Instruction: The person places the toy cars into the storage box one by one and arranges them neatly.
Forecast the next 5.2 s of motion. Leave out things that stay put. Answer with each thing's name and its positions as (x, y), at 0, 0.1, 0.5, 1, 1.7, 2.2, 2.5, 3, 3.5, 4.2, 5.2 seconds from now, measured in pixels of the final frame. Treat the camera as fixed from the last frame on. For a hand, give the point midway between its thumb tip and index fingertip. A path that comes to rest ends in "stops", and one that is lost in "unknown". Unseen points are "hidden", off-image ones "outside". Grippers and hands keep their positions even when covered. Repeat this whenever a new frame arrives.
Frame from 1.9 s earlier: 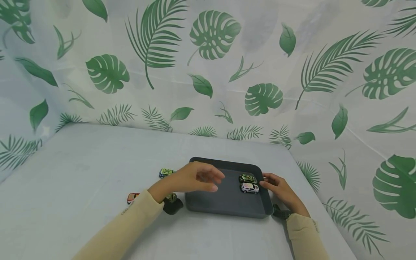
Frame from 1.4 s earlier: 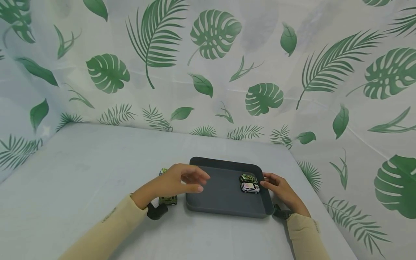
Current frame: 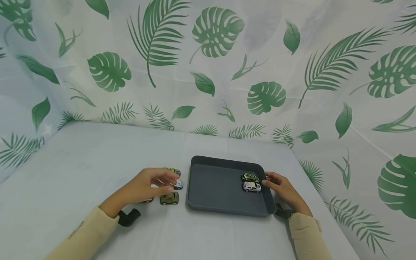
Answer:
red toy car: (144, 199) (144, 199) (144, 199) (144, 199) (142, 196) (143, 195) (145, 190) (148, 179) (153, 177) (168, 175) (190, 179)
left hand: (183, 183) (180, 181) (167, 176) (157, 186) (149, 199) (151, 198) (153, 191) (158, 180) (163, 177) (175, 176) (198, 180)

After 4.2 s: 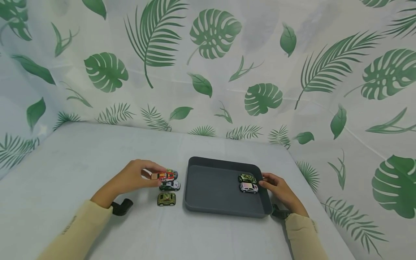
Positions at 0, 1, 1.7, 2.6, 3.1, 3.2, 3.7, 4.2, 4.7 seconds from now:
red toy car: (165, 176) (187, 180) (203, 183) (224, 189) (234, 192) (236, 192) (245, 194) (250, 195) (251, 196)
left hand: (173, 177) (195, 181) (211, 185) (232, 189) (242, 192) (244, 193) (253, 194) (257, 194) (258, 195)

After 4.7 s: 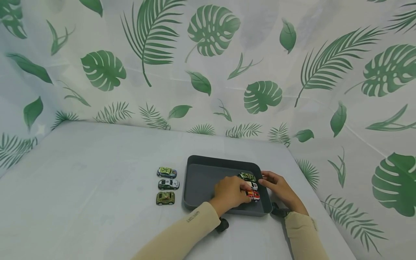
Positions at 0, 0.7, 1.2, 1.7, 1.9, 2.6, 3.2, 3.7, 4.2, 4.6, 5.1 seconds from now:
left hand: (257, 194) (258, 196) (258, 196) (256, 194) (256, 193) (256, 198) (245, 192) (231, 186) (216, 177) (204, 171) (188, 161)

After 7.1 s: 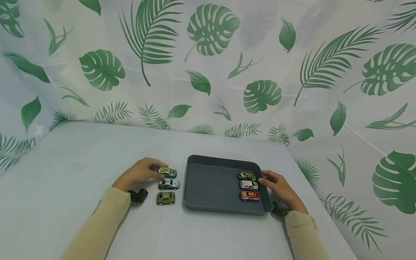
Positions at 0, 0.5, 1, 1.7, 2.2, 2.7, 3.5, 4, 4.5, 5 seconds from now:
lime green and silver toy car: (167, 172) (168, 167) (174, 164) (195, 155) (207, 155) (218, 156) (227, 161) (228, 170) (225, 173) (225, 174)
left hand: (173, 172) (175, 168) (180, 163) (201, 156) (213, 155) (223, 155) (233, 162) (234, 170) (231, 173) (231, 173)

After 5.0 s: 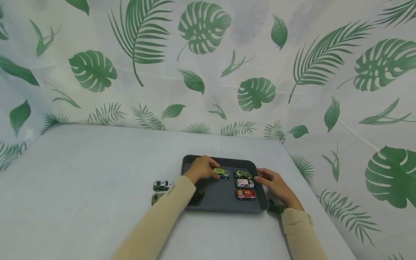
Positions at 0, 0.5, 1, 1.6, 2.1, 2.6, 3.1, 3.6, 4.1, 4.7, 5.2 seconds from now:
left hand: (226, 172) (226, 167) (225, 170) (217, 173) (206, 175) (195, 176) (182, 171) (174, 172) (172, 180) (170, 185) (170, 183)

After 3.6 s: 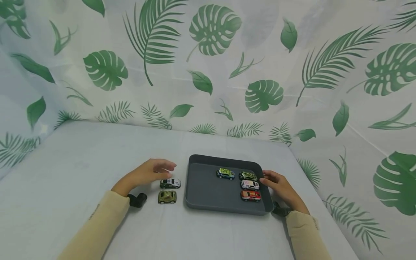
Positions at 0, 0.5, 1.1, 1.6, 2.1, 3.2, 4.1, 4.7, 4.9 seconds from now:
white toy police car: (170, 183) (170, 183) (171, 182) (170, 181) (168, 175) (176, 169) (197, 172) (210, 167) (214, 165)
left hand: (181, 171) (178, 178) (177, 183) (177, 182) (176, 175) (184, 167) (204, 171) (217, 167) (220, 165)

